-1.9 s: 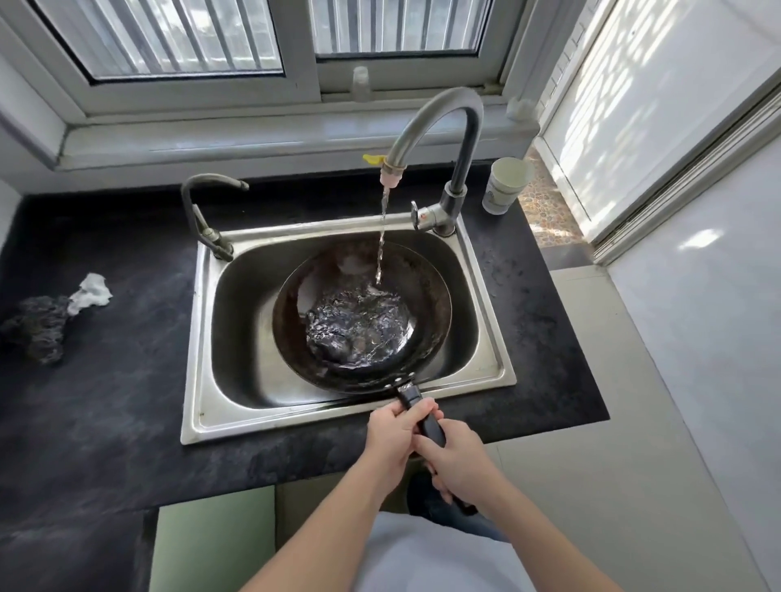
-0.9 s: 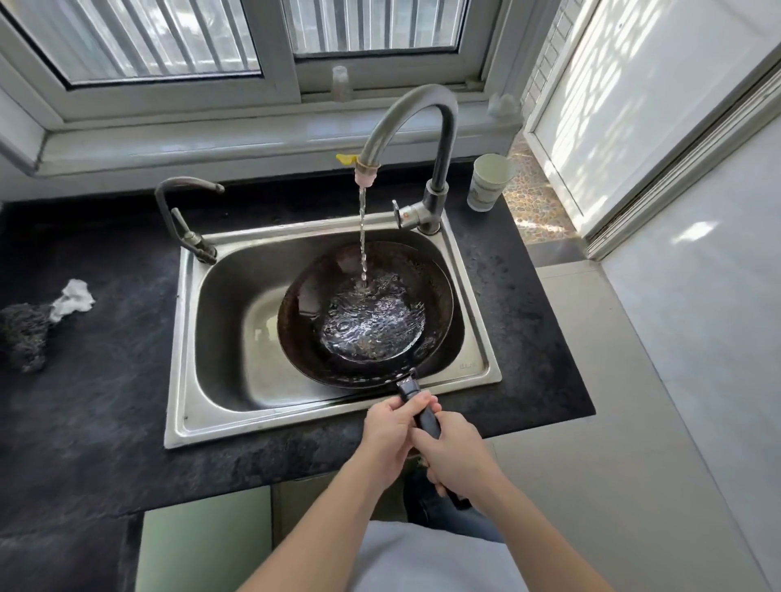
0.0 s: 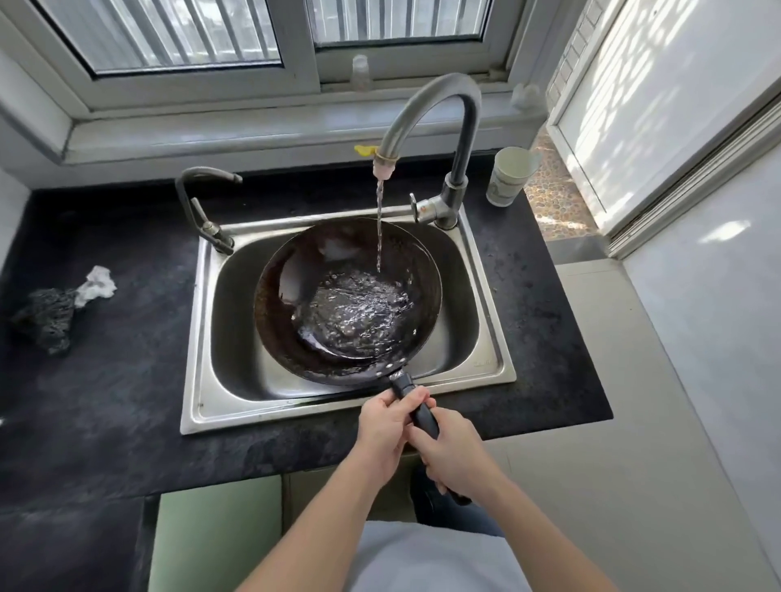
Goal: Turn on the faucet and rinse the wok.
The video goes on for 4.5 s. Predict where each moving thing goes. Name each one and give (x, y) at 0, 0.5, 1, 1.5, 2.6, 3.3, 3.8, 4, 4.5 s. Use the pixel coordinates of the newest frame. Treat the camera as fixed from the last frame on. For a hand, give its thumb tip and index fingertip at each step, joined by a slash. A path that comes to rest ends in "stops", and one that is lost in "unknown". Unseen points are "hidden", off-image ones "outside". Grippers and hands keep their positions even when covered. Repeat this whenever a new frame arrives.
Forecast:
dark wok with black handle: (349, 302) (344, 311) (333, 304) (363, 305) (291, 319) (304, 315) (298, 314) (301, 310) (313, 305)
left hand: (424, 394)/(428, 395) (419, 409)/(419, 408) (407, 404)/(408, 401) (436, 405)/(435, 405) (378, 419)/(379, 408) stops
right hand: (407, 427)/(414, 440) (399, 442)/(407, 457) (389, 438)/(394, 449) (419, 438)/(424, 451) (372, 454)/(376, 449) (369, 452)/(374, 460) (372, 449)/(378, 460) (368, 446)/(378, 460) (366, 442)/(371, 454)

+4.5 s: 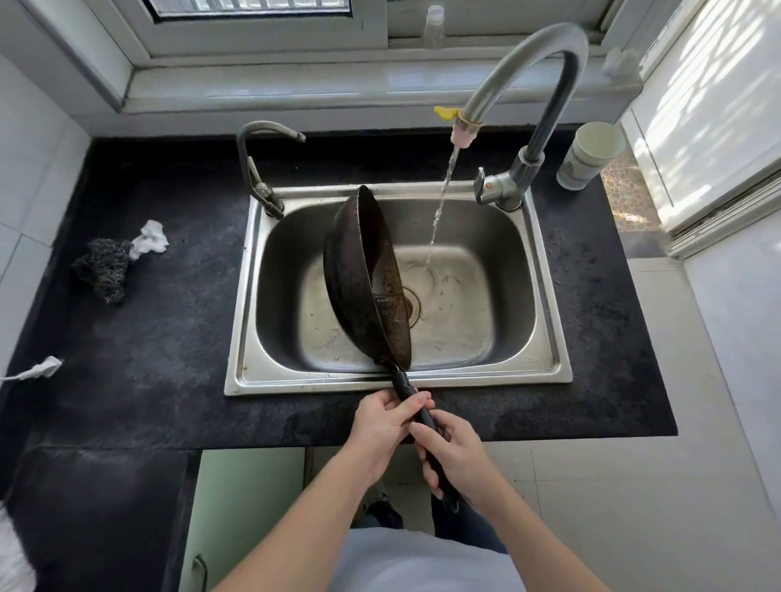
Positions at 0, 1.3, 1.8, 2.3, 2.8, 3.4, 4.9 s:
dark wok with black handle: (366, 280) (370, 279) (378, 279) (376, 291) (397, 280) (418, 274) (471, 263)
left hand: (423, 400)/(424, 396) (434, 398)/(424, 395) (439, 400)/(445, 382) (441, 401)/(439, 389) (460, 380)/(457, 373) (472, 375)/(471, 366) (520, 380)/(513, 380)
right hand: (411, 428)/(414, 440) (422, 419)/(428, 426) (425, 428)/(430, 445) (421, 428)/(419, 424) (442, 404)/(444, 390) (455, 405)/(452, 416) (490, 397)/(484, 424)

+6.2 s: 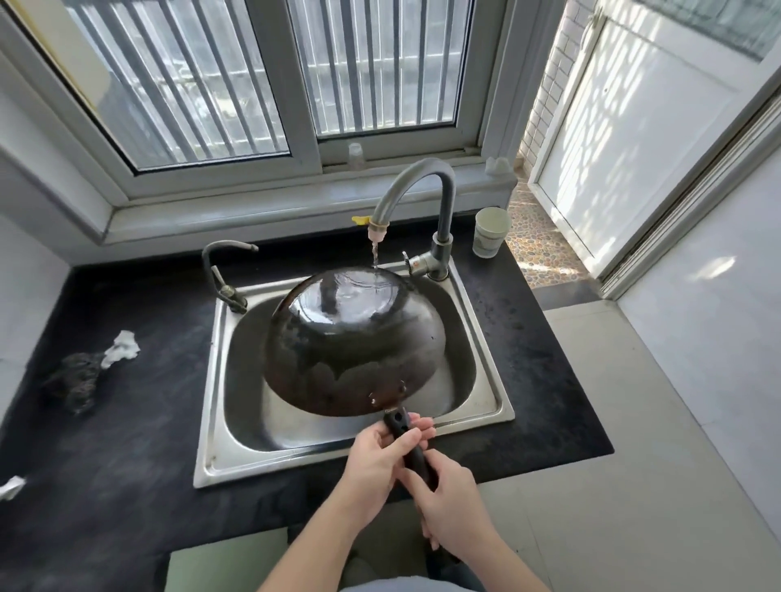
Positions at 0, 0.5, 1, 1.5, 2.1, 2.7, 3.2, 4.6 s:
dark wok with black handle: (354, 342) (349, 329) (336, 308) (342, 287) (354, 275) (362, 274) (349, 285) (330, 342)
left hand: (415, 438)/(420, 425) (409, 420)/(410, 412) (401, 384)/(404, 378) (406, 357)/(409, 351) (420, 344)/(421, 340) (439, 347)/(440, 341) (421, 359)/(424, 353) (395, 431)/(403, 429)
right hand: (402, 470)/(406, 482) (402, 454)/(402, 448) (402, 418)/(402, 414) (408, 387)/(412, 388) (417, 377)/(420, 380) (431, 375)/(435, 384) (415, 389)/(420, 396) (397, 465)/(398, 438)

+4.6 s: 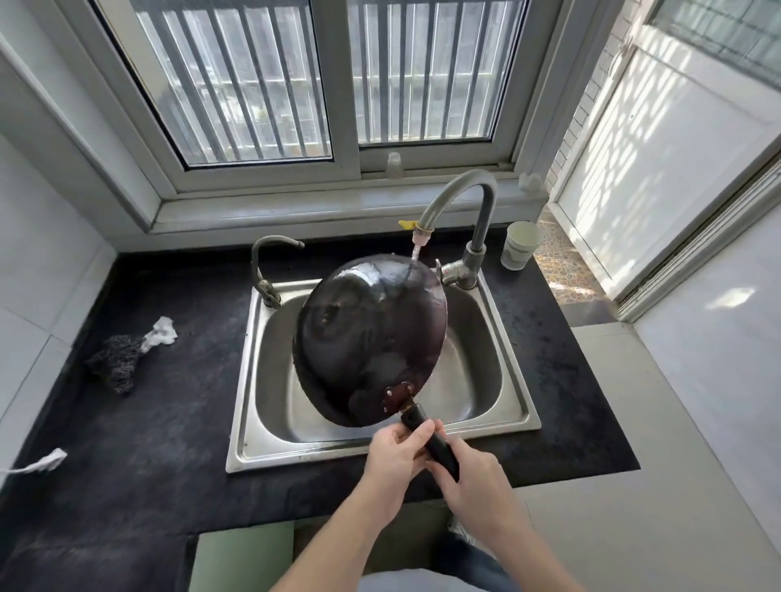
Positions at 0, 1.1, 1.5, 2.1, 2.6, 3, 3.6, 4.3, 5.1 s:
dark wok with black handle: (370, 338) (383, 347) (373, 359) (397, 357) (385, 348) (385, 337) (383, 341) (385, 337) (379, 342)
left hand: (431, 428)/(438, 428) (444, 449)/(454, 449) (432, 454)/(442, 460) (422, 449)/(441, 461) (427, 452)/(435, 463) (430, 450)/(435, 458) stops
right hand: (431, 461)/(431, 436) (448, 466)/(445, 490) (430, 477)/(437, 476) (403, 479)/(405, 506) (408, 483)/(409, 504) (413, 474)/(410, 495) (452, 313)/(463, 334) (444, 248)/(463, 265) (421, 494)/(433, 500)

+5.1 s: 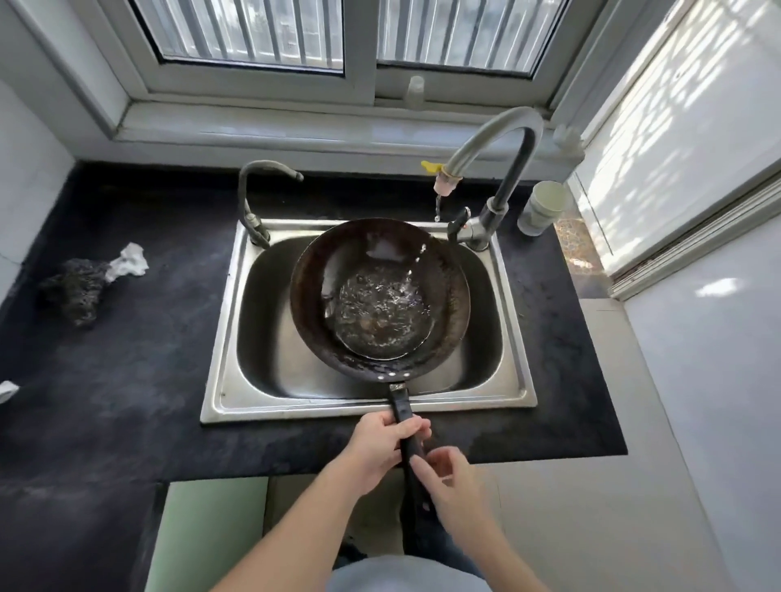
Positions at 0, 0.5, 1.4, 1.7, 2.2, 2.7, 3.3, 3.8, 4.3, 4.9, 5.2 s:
dark wok with black handle: (379, 300) (381, 303) (372, 318) (361, 318) (377, 308) (352, 313) (342, 307) (332, 308) (344, 304) (334, 300) (334, 297)
left hand: (420, 425)/(426, 425) (421, 425)/(427, 428) (414, 437)/(419, 438) (412, 435)/(414, 433) (426, 421)/(430, 422) (412, 432)/(415, 431) (408, 424)/(410, 418) (395, 422)/(405, 412) (402, 417)/(407, 412) (401, 419)/(403, 416) (396, 418)/(405, 406)
right hand: (409, 464)/(421, 470) (403, 440)/(394, 455) (393, 464)/(394, 484) (393, 464)/(395, 482) (408, 449)/(412, 466) (391, 472)/(394, 472) (396, 465)/(397, 456) (390, 475)/(393, 465) (397, 459)/(400, 442) (391, 460)/(392, 448) (392, 464)/(396, 460)

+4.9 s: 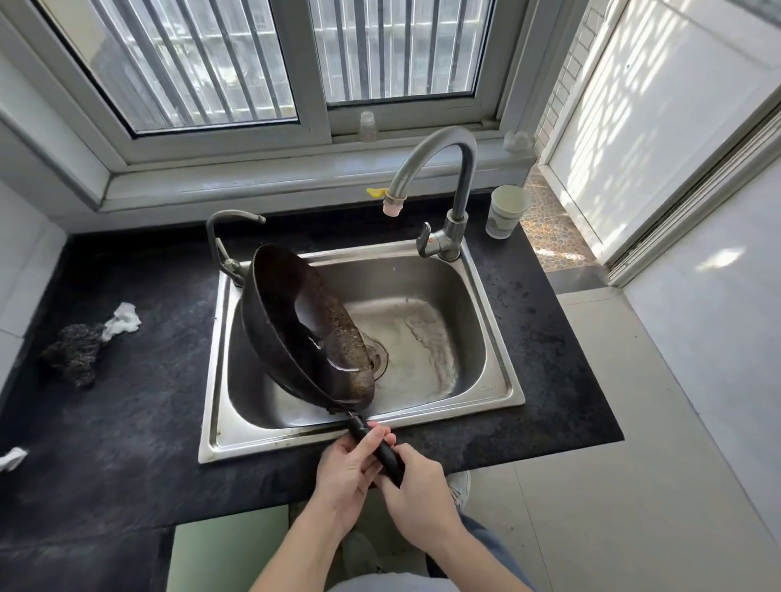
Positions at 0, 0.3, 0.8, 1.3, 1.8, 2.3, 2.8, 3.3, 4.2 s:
dark wok with black handle: (307, 328) (306, 326) (331, 322) (330, 329) (324, 332) (331, 332) (307, 337) (302, 352) (295, 350)
left hand: (383, 434)/(387, 431) (378, 434)/(388, 420) (393, 435)/(391, 431) (386, 430)/(385, 430) (382, 430)/(379, 427) (383, 427)/(382, 425) (377, 432)/(380, 435) (354, 447)/(372, 447) (376, 466)/(384, 458)
right hand: (380, 475)/(381, 463) (380, 479)/(383, 475) (386, 475)/(394, 469) (379, 470)/(389, 468) (377, 467)/(384, 465) (378, 463)/(387, 462) (373, 469)/(386, 465) (344, 489)/(347, 505) (349, 514)/(358, 542)

